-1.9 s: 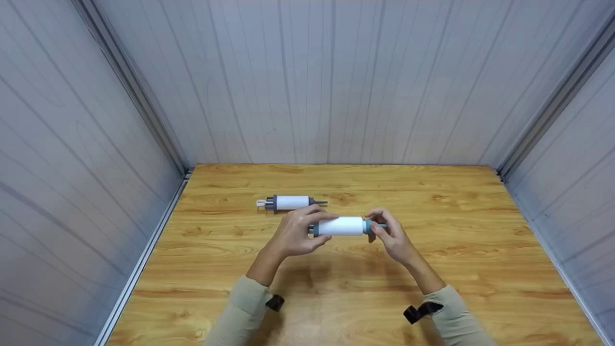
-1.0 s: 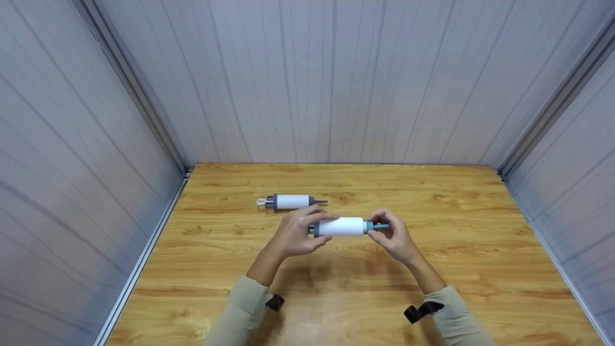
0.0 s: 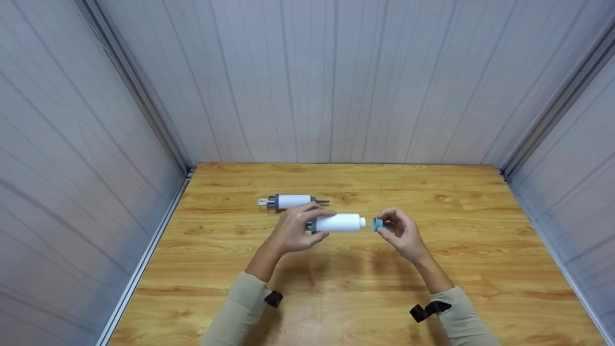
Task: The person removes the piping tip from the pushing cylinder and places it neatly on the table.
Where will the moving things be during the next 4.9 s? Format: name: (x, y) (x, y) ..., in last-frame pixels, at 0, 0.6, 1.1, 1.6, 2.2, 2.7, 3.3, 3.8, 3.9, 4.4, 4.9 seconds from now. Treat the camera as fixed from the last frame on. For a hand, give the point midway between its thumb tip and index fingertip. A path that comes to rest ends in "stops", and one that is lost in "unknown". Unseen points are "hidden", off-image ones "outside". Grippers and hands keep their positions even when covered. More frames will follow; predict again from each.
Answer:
white pushing cylinder with teal collar: (336, 223) (328, 219) (320, 206) (316, 208) (309, 213) (308, 226) stops
left hand: (329, 222) (321, 218) (313, 207) (309, 210) (302, 214) (301, 225) (302, 230) (302, 230) (303, 230) (303, 228) (304, 225)

